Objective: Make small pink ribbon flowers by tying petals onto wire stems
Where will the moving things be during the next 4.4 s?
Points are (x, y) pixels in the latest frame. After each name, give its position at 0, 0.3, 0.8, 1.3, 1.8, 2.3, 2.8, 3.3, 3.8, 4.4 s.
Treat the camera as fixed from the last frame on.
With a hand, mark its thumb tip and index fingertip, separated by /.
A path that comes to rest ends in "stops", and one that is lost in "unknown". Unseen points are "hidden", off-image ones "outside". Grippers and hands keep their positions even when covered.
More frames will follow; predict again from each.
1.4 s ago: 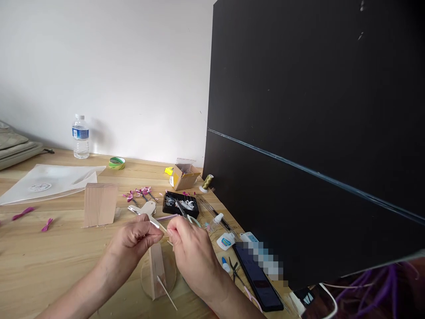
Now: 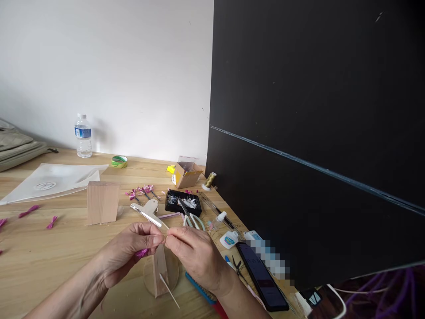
left hand: (168, 236)/(158, 244) (169, 237)/(158, 246) (167, 234)/(163, 247) (168, 235)/(158, 243) (163, 232)/(161, 251) (165, 233)/(166, 234) (162, 228)/(152, 237) (168, 235)/(154, 245) (165, 231)/(169, 243) (166, 231)/(155, 241)
right hand: (170, 240)/(163, 246) (172, 239)/(164, 248) (179, 224)/(176, 238) (173, 238)/(161, 235) (180, 233)/(175, 242) (178, 229)/(172, 241) (190, 216)/(183, 227) (170, 238)/(163, 244) (179, 235)/(169, 241) (169, 241)/(156, 240)

